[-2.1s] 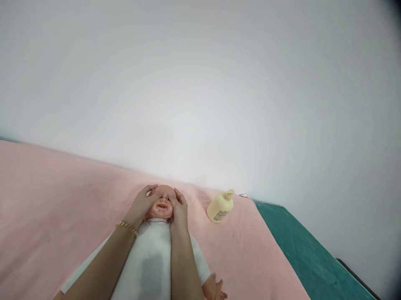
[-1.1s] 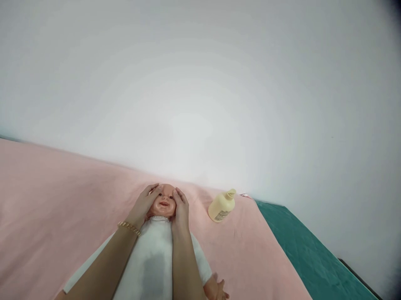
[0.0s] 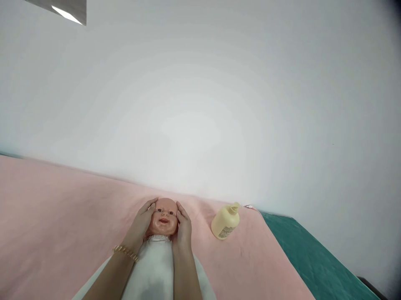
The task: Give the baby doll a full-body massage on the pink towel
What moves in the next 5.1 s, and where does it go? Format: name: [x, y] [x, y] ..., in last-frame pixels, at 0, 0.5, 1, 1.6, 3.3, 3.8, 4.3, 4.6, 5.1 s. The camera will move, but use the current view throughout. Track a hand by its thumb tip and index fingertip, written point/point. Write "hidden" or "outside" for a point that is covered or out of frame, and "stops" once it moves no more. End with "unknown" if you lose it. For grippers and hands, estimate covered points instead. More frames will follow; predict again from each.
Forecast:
baby doll in white outfit: [155, 269] [154, 273] [154, 272] [155, 271] [154, 271] [149, 286] [148, 289] stops
left hand: [160, 200]/[159, 200] [166, 208]/[159, 201] [163, 202]/[160, 201] [160, 200]/[159, 200] [156, 209]/[158, 204] [158, 227]/[152, 206] unknown
right hand: [175, 210]/[177, 203] [170, 209]/[175, 204] [174, 206]/[175, 203] [176, 208]/[177, 202] [173, 223]/[178, 209] [163, 232]/[179, 210] [164, 230]/[178, 210] [170, 227]/[179, 210] [167, 229]/[179, 210]

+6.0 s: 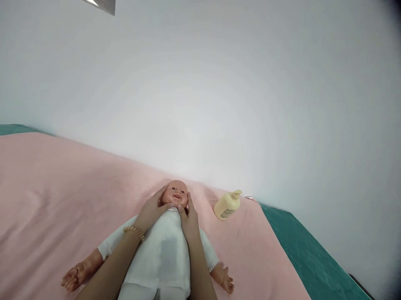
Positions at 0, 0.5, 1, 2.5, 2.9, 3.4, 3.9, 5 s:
left hand: [174, 202]/[168, 185] [170, 198]/[166, 185] [176, 204]/[169, 186] [169, 195]/[166, 185] [168, 194]/[165, 186] [171, 200]/[166, 185] stops
right hand: [179, 204]/[188, 192] [186, 202]/[190, 192] [177, 206]/[188, 192] [185, 201]/[188, 191] [188, 201]/[188, 192] [178, 204]/[188, 191] stops

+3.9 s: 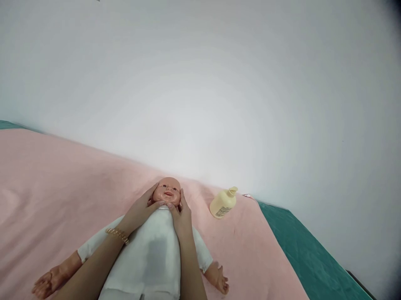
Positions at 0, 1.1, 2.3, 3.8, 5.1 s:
right hand: [169, 203]/[182, 188] [169, 203]/[182, 189] [174, 199]/[182, 189] [170, 202]/[181, 189] [179, 198]/[182, 189]

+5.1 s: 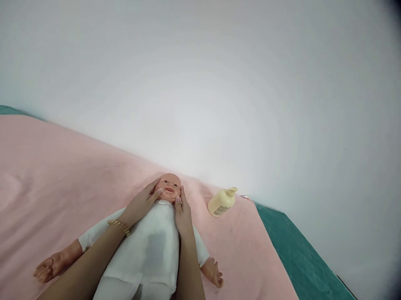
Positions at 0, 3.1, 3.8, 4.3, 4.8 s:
left hand: [162, 187]/[161, 178] [217, 189]/[215, 196] unknown
right hand: [179, 194]/[183, 186] [220, 200]/[219, 195] unknown

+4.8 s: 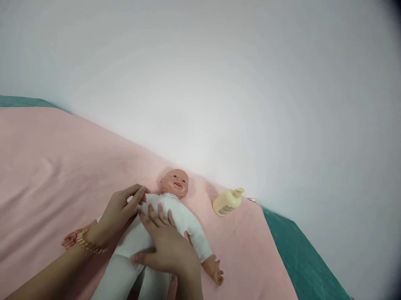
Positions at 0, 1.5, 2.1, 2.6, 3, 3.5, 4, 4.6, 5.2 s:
left hand: [146, 189]/[148, 196] [160, 210]/[169, 202] [146, 210]/[160, 197] [160, 227]/[169, 220] [164, 265]/[177, 251] [162, 225]/[174, 211] [155, 207]/[164, 195] [160, 212]/[166, 216] [163, 245]/[172, 240]
right hand: [123, 259]/[139, 210] [175, 247]/[175, 212] [138, 272]/[135, 233] [167, 238]/[174, 207] [178, 232]/[181, 210] [152, 268]/[158, 222] [126, 293]/[126, 244] [163, 240]/[164, 210] [183, 218]/[180, 202]

